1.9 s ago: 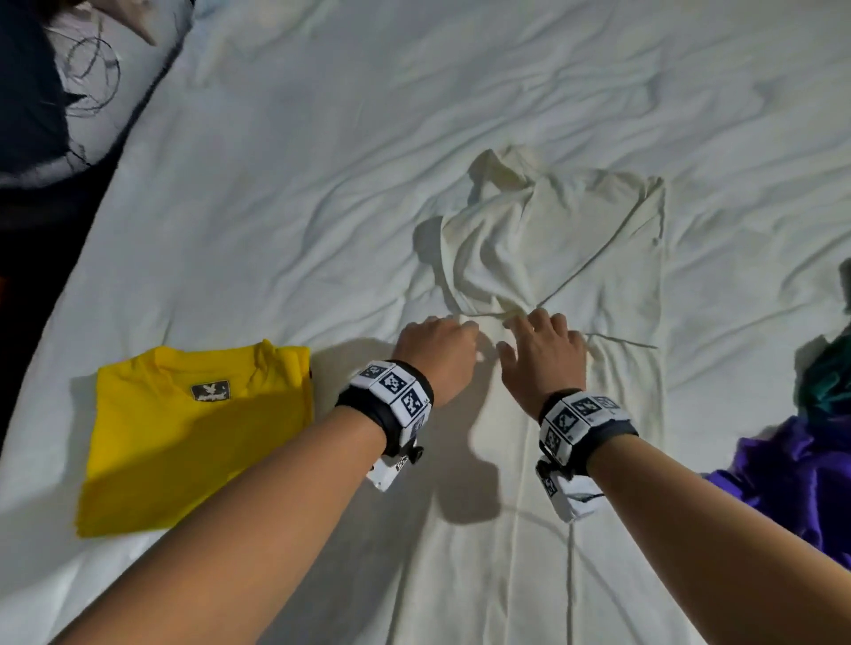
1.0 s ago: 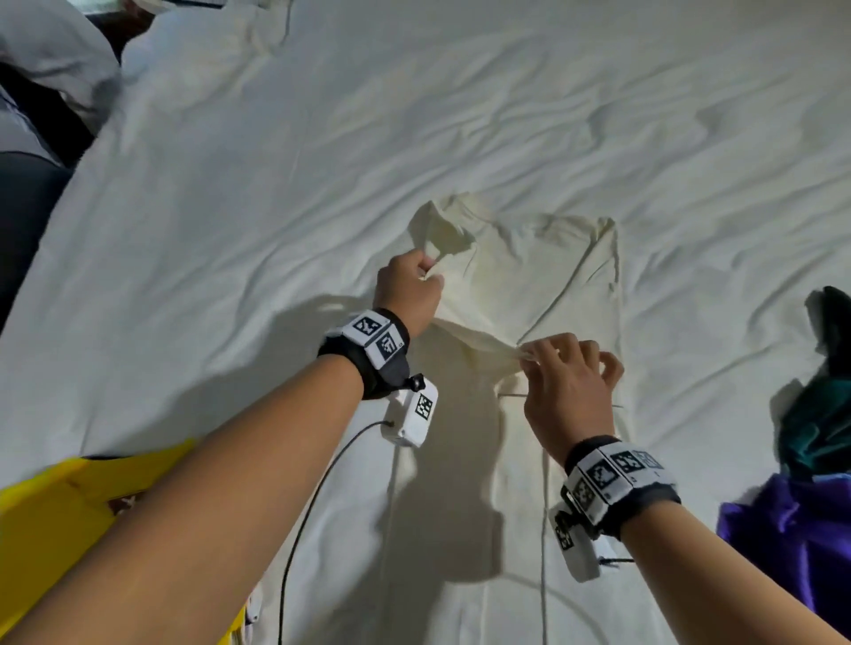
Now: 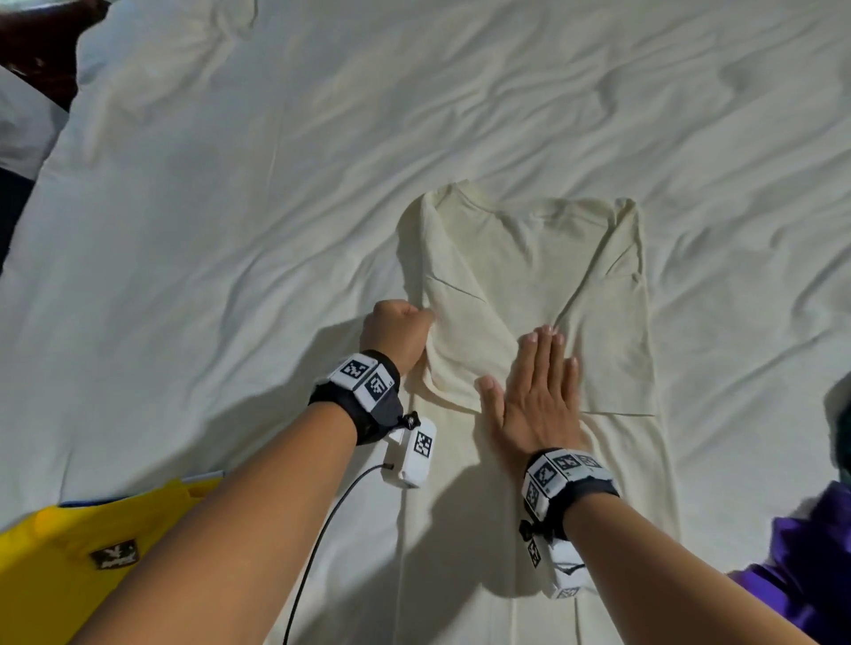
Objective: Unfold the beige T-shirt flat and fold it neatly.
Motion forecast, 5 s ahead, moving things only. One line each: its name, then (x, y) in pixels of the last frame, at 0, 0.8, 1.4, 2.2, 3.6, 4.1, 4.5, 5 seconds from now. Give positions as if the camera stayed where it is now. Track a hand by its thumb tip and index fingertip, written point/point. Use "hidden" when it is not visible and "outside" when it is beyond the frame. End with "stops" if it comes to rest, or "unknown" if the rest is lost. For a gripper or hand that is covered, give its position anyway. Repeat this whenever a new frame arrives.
beige T-shirt: (532, 399) (540, 391) (533, 415) (550, 553) (548, 399) (541, 375) stops
left hand: (432, 311)/(425, 334) (436, 279)/(425, 292) (464, 401)/(453, 344) outside (446, 364)/(461, 351) (435, 349)/(415, 319) (496, 402)/(479, 350) (457, 399)/(439, 353)
right hand: (490, 375)/(534, 335) (496, 378)/(535, 340) (490, 379)/(532, 341) outside (636, 368)/(628, 365) (630, 350)/(657, 310) (595, 397)/(614, 353) (609, 420)/(626, 374)

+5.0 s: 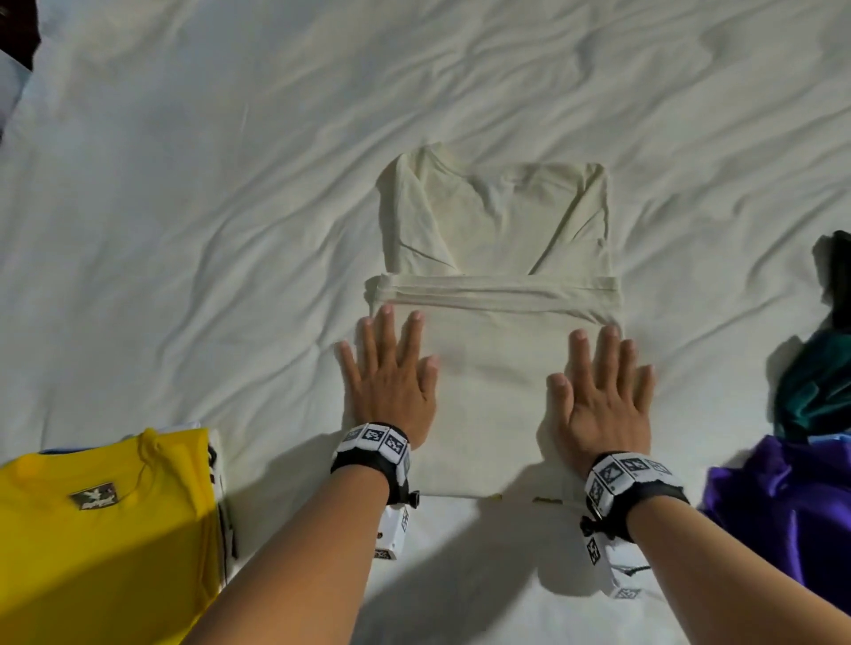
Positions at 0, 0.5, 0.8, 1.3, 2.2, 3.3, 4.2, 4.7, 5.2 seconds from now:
beige T-shirt: (500, 332) (500, 333) (500, 332) (498, 339) (502, 515) (498, 374) stops
left hand: (423, 358)/(407, 314) (458, 439)/(440, 389) (419, 445)/(410, 395) (418, 502)/(412, 434) (391, 622)/outside (396, 279)/(402, 279) (425, 341)/(409, 298) (472, 397)/(452, 346) (422, 396)/(412, 347)
right hand: (565, 378)/(584, 335) (513, 448)/(529, 398) (541, 456)/(546, 406) (557, 541)/(584, 473) outside/(624, 637) (597, 300)/(593, 298) (568, 350)/(590, 308) (508, 406)/(522, 356) (566, 406)/(572, 359)

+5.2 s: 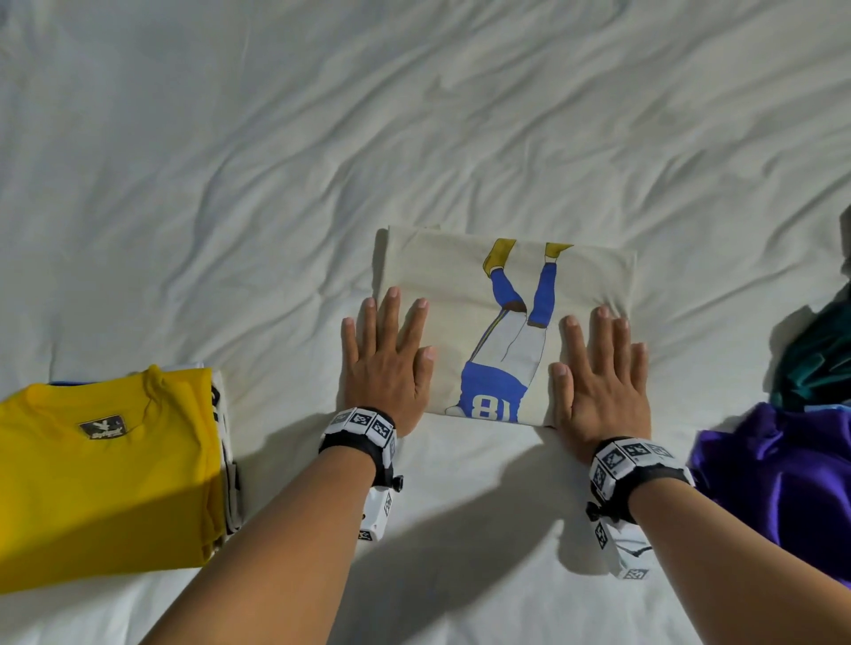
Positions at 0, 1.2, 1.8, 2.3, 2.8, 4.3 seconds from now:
beige T-shirt: (505, 330) (646, 325) (567, 384) (498, 410) (498, 408) (501, 394)
left hand: (422, 349)/(416, 300) (681, 313)/(657, 304) (454, 399)/(453, 391) (394, 460)/(376, 475) (379, 456)/(382, 472) (480, 419)/(447, 363)
right hand: (566, 366)/(576, 319) (646, 380)/(685, 362) (469, 453)/(458, 428) (467, 481)/(462, 441) (496, 473)/(503, 426) (510, 419)/(546, 362)

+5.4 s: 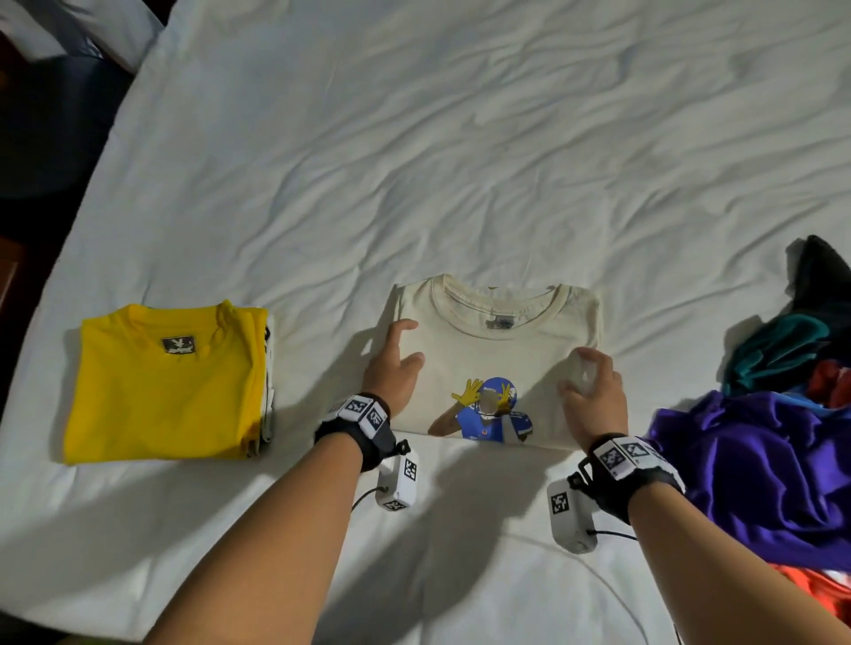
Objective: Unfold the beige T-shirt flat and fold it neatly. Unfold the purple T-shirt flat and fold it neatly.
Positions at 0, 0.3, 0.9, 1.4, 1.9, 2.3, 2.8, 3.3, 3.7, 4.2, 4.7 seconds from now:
beige T-shirt: (495, 366) (451, 369) (129, 381) (137, 388) (140, 385) (134, 381) (145, 382) (163, 380) (140, 369) stops
left hand: (418, 356)/(420, 328) (374, 342)/(387, 331) (42, 358)/(55, 340) (56, 413)/(40, 376) (60, 408)/(45, 372) (54, 394)/(31, 362) (132, 389)/(109, 338) (109, 365)/(89, 335) (112, 394)/(102, 360) (261, 391)/(294, 358) outside
right hand: (570, 390)/(577, 352) (535, 387)/(547, 342) (229, 375)/(238, 320) (237, 410)/(255, 353) (248, 407)/(265, 356) (243, 397)/(257, 349) (156, 393)/(193, 342) (197, 374)/(244, 331) (203, 406)/(247, 366) (356, 422)/(373, 408) outside

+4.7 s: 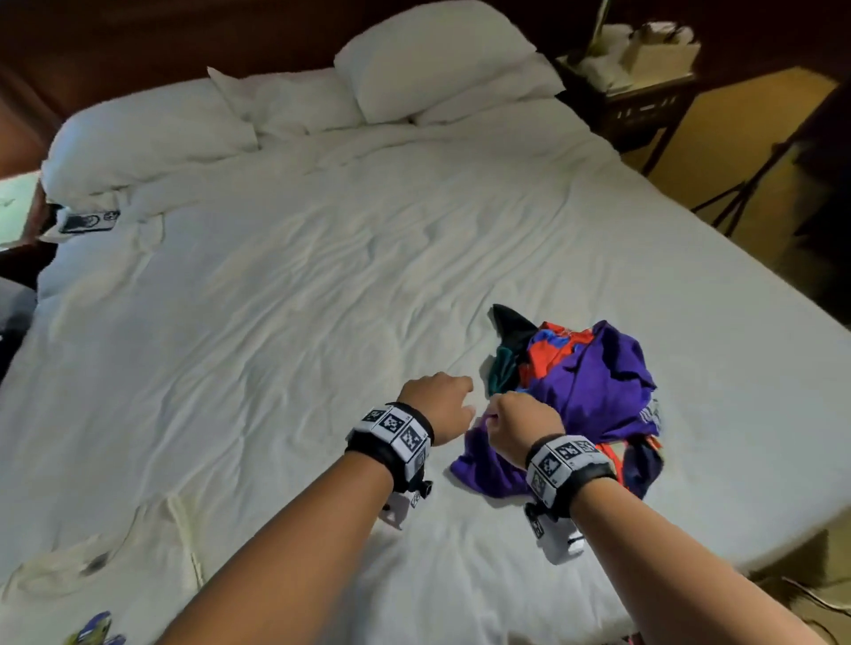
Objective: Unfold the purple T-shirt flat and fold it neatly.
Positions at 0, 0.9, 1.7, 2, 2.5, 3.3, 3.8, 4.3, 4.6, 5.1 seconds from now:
purple T-shirt: (585, 399) (548, 404) (356, 438) (386, 427) (412, 423) (394, 437) (379, 446) (385, 455) (395, 447) (404, 457)
left hand: (472, 404)/(469, 385) (528, 400)/(526, 381) (332, 409)/(307, 398) (276, 379)/(272, 373) (313, 410)/(289, 421) (313, 412)/(322, 402) (274, 371)/(273, 373) (334, 400)/(340, 419) (322, 427)/(308, 448) (354, 408)/(349, 426)
right hand: (496, 417)/(496, 421) (562, 347)/(556, 345) (389, 377)/(401, 403) (388, 389)/(415, 422) (446, 362)/(466, 403) (425, 383)/(431, 407) (447, 398)/(439, 406) (366, 398)/(359, 372) (395, 366)/(417, 402) (374, 410)/(400, 437)

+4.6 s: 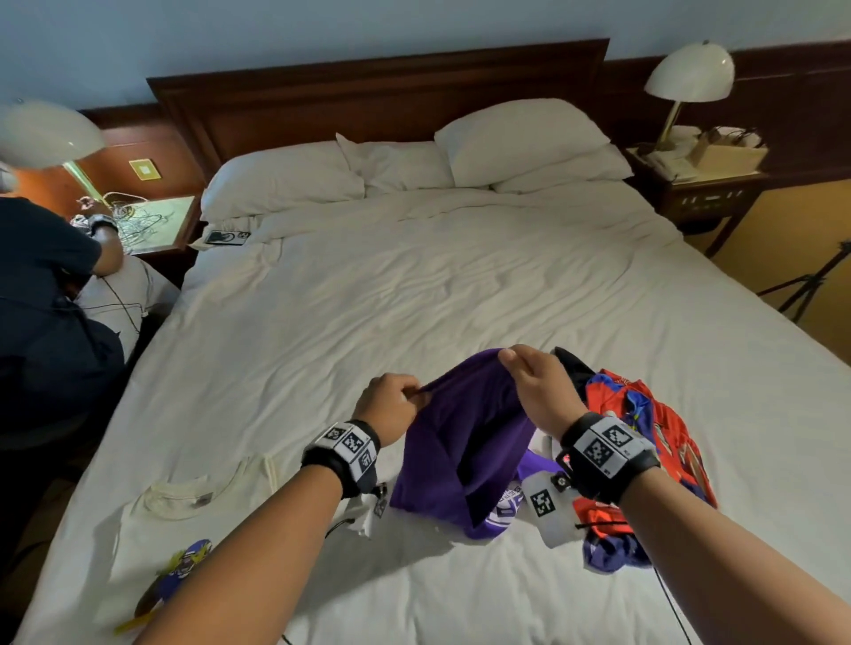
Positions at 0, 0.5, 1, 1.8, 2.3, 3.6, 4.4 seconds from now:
purple T-shirt: (465, 446) (474, 452) (482, 453) (474, 444) (464, 451) (445, 326) (444, 416)
left hand: (430, 398)/(419, 410) (469, 376)/(462, 391) (468, 368)/(465, 390) (445, 387)/(445, 390) (393, 402)/(399, 406) (334, 314)/(340, 305) (329, 504)/(322, 515)
right hand: (502, 352)/(519, 378) (484, 381)/(501, 404) (478, 391)/(471, 353) (493, 373)/(487, 367) (521, 387)/(510, 380) (556, 290)/(553, 277) (552, 472)/(554, 487)

